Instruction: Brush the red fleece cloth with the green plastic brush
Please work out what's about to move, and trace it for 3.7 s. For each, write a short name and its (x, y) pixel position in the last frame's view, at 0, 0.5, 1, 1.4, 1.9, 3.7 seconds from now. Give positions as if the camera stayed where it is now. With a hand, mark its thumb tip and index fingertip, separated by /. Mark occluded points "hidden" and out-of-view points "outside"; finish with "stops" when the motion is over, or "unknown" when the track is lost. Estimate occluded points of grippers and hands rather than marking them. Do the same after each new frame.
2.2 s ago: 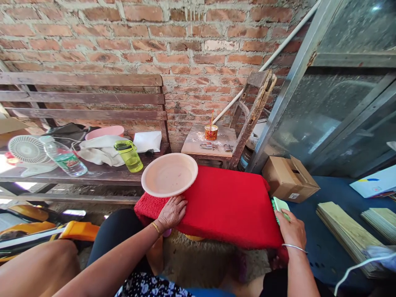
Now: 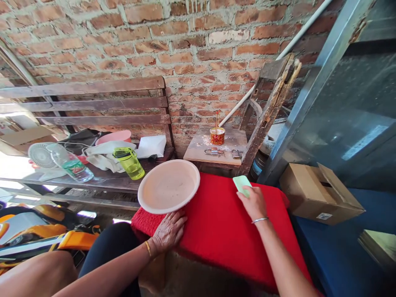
green plastic brush: (243, 186) (237, 181) (312, 221) (231, 204) (309, 223) hidden
right hand: (240, 192)/(242, 188) (235, 188)/(236, 184) (303, 217)/(306, 219) (232, 215)/(231, 208) (301, 225)/(306, 224) unknown

